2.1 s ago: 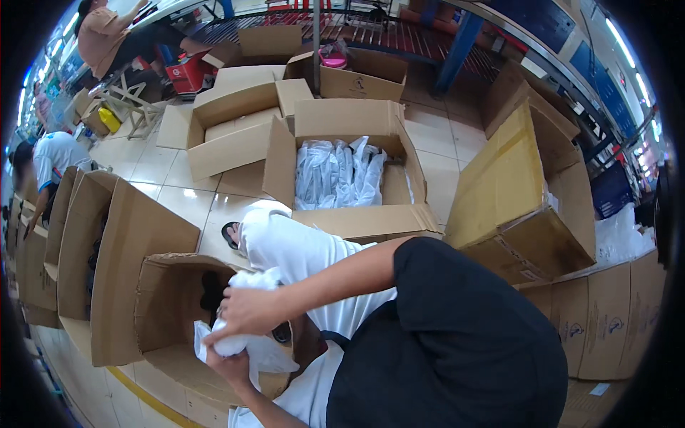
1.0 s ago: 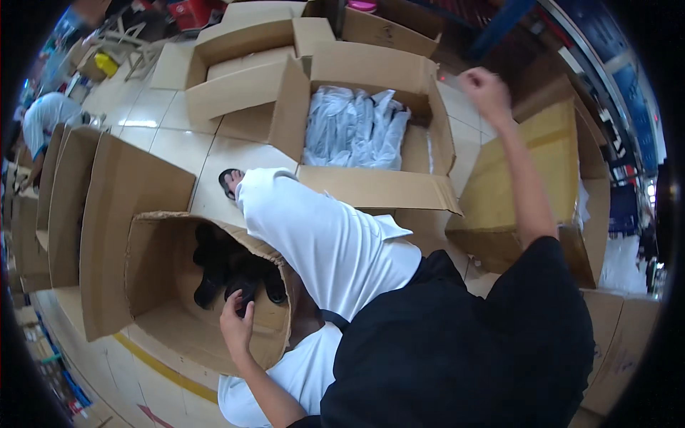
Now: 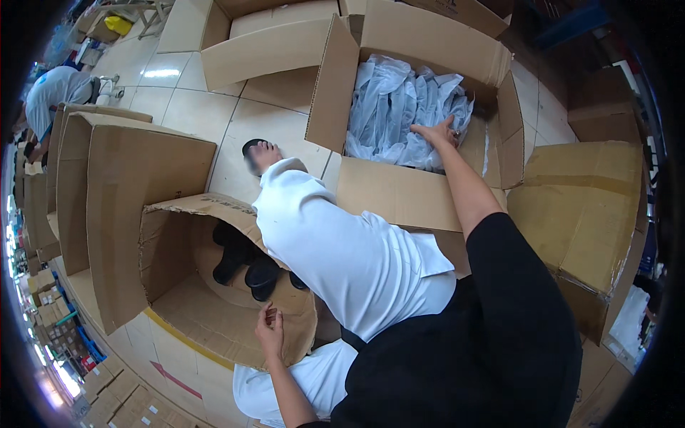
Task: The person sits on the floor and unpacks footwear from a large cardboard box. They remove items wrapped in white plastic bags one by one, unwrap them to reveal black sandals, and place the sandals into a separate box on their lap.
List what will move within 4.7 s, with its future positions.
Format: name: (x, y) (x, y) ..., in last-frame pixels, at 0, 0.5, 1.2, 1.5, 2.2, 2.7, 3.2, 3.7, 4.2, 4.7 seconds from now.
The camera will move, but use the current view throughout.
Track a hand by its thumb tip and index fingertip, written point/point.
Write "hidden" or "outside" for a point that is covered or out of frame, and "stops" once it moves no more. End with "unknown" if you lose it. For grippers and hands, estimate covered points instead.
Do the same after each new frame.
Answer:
stack of bagged black sandals: (439, 118) (450, 116) (260, 319) (240, 340) (212, 333) (202, 370) (198, 388) (199, 347) (202, 344) (227, 332)
bunch of white plastic bags: hidden hidden hidden hidden hidden hidden (190, 377) (209, 408) (243, 395) (181, 377)
left hand: (279, 314)/(271, 305) (273, 311)/(266, 303) (274, 351)/(232, 293) (264, 368)/(220, 316) (226, 361)/(201, 331) (210, 358)/(193, 328) (197, 387)/(181, 356) (197, 382)/(179, 351) (193, 371)/(182, 338) (197, 342)/(200, 318)
right hand: (414, 131)/(456, 117) (440, 123)/(472, 123) (302, 338)/(263, 260) (281, 361)/(236, 302) (205, 392)/(148, 348) (159, 387)/(127, 379) (114, 382)/(107, 365) (168, 408)/(166, 397) (212, 381)/(206, 391) (108, 383)/(103, 371)

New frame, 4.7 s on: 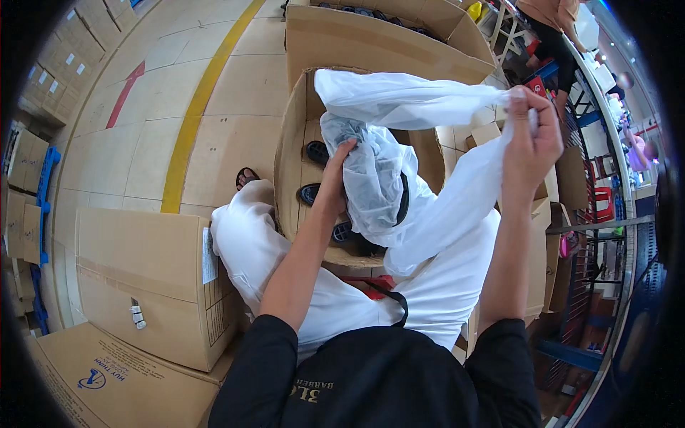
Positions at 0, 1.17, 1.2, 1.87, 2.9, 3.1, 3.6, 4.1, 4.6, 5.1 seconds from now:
stack of bagged black sandals: (369, 180) (375, 140) (377, 140) (344, 163) (317, 132) (325, 127) (361, 140) (370, 146) (373, 156) (376, 154)
bunch of white plastic bags: (455, 155) (413, 206) (413, 206) (451, 214) (448, 176) (453, 180) (442, 186) (430, 200) (427, 213) (432, 218)
left hand: (351, 142)/(370, 147) (394, 170)/(345, 125) (393, 167)/(348, 125) (317, 134)/(350, 134) (322, 141)/(304, 136) (336, 147)/(320, 134) (352, 155)/(343, 138) (364, 164)/(359, 146) (369, 169)/(366, 152) (377, 174)/(372, 147)
right hand: (517, 95)/(517, 94) (432, 91)/(431, 98) (442, 89)/(438, 98) (441, 177)/(448, 140) (500, 102)/(501, 112) (505, 107)/(507, 116) (501, 123)/(496, 134) (411, 152)/(417, 133) (415, 142)/(428, 139) (414, 143)/(427, 146)

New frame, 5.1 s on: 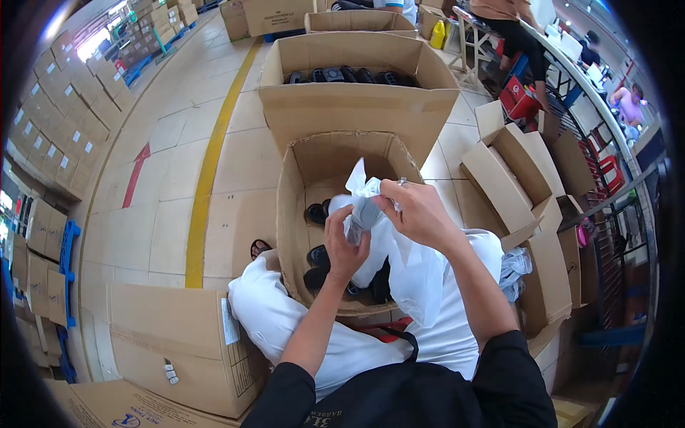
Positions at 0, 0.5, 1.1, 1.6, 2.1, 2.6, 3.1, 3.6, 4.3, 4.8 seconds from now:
stack of bagged black sandals: (366, 210) hidden hidden hidden (347, 274) stops
bunch of white plastic bags: (412, 262) (397, 242) (390, 257) (378, 251) (406, 230) hidden outside hidden hidden hidden
stack of bagged black sandals: (514, 273) (514, 273) (514, 273) (514, 273) (514, 273) (514, 273) (514, 273) (492, 277) (509, 270) (508, 272)
left hand: (363, 231)/(351, 209) (358, 240)/(326, 202) (318, 225)/(301, 196) (398, 262)/(392, 236) (401, 235)/(398, 219) (359, 221)/(357, 213) (358, 253)/(358, 245) (321, 267)/(321, 258) (334, 273)/(334, 261) (334, 274)/(333, 260)
right hand: (378, 201)/(391, 200) (397, 190)/(407, 195) (378, 189)/(389, 194) (380, 207)/(381, 203) (461, 260)/(447, 242) unknown

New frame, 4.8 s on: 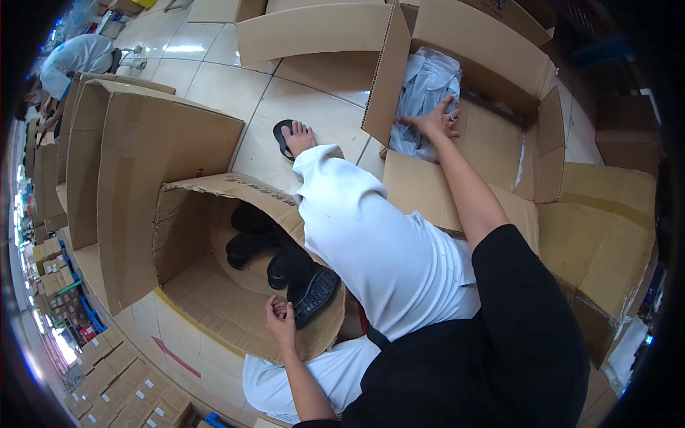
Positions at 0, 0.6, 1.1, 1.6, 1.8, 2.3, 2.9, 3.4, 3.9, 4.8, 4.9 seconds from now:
stack of bagged black sandals: (428, 102) (430, 101) (451, 104) (410, 228) (301, 324) (290, 327) (283, 328) (269, 340) (279, 306) (278, 341) (281, 343)
bunch of white plastic bags: hidden hidden hidden hidden hidden hidden hidden (226, 367) (167, 343) (247, 382) (244, 385)
left hand: (289, 305)/(277, 296) (290, 306)/(279, 298) (281, 300)/(272, 292) (306, 301)/(289, 281) (266, 335)/(269, 286) (208, 321)/(208, 301) (194, 334)/(195, 323) (161, 364)/(163, 361) (142, 358)/(150, 356) (313, 381)/(305, 385) (309, 383)/(297, 388)
right hand: (401, 120)/(455, 96) (420, 117)/(465, 97) (458, 96)/(475, 95) (488, 180)/(441, 166) (314, 313)/(314, 293) (325, 292)/(326, 287) (296, 301)/(293, 299) (292, 308)/(274, 307) (316, 311)/(295, 296) (285, 293)/(274, 303) (285, 288)/(273, 303)

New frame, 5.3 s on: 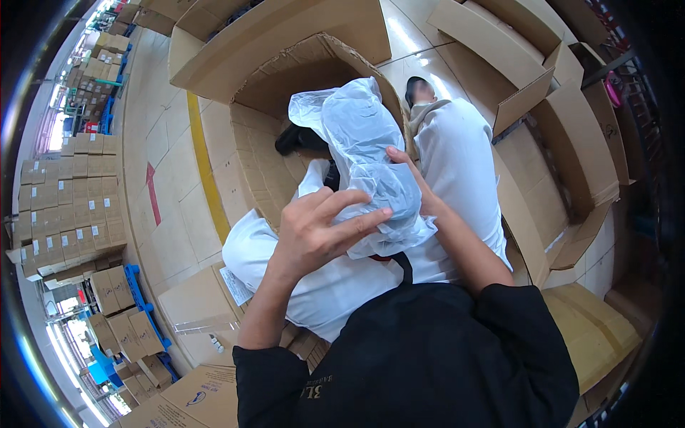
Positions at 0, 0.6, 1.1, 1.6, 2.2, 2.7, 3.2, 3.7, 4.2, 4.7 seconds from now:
stack of bagged black sandals: (369, 163) (378, 204) (376, 178) (375, 203) (364, 178) (361, 189) (381, 144) (374, 169) (350, 127) (350, 127)
bunch of white plastic bags: (314, 180) (259, 140) (305, 150) (276, 135) (236, 134) (286, 171) (189, 145) (278, 183) (322, 179) (301, 179)
left hand: (367, 229)/(385, 212) (160, 123)/(155, 118) (375, 240)/(380, 217) (195, 119)/(195, 117) (313, 113)/(295, 84) (307, 118)/(299, 116) (117, 121)/(118, 123) (352, 240)/(360, 210) (269, 157)/(284, 137) (221, 144)/(221, 139)
right hand: (390, 146)/(357, 162) (373, 177)/(360, 160) (384, 157)/(369, 157) (385, 146)/(358, 160) (370, 193)/(382, 128) (384, 157)/(365, 140) (391, 150)/(409, 117) (386, 155)/(380, 148) (376, 146)/(381, 145) (385, 145)/(383, 138)

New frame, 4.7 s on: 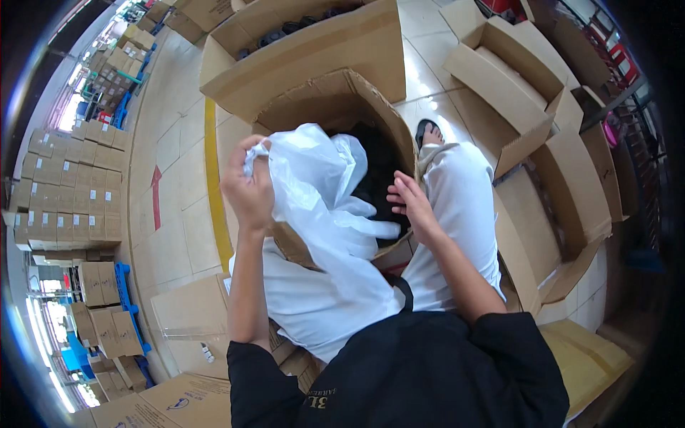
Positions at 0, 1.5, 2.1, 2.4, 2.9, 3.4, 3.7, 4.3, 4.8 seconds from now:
bunch of white plastic bags: (319, 203) hidden (588, 411) (588, 411) (588, 411) (588, 411) (588, 411) hidden hidden
flat cardboard divider sheet: (524, 219) (524, 219) (524, 219) (524, 219) (526, 229) (547, 213) (585, 196) (517, 57) (518, 79)
left hand: (261, 157)/(261, 152) (340, 142)/(348, 153) (351, 179)/(351, 184) (347, 213)/(343, 215) (233, 240)/(227, 233) (238, 247)/(233, 245) stops

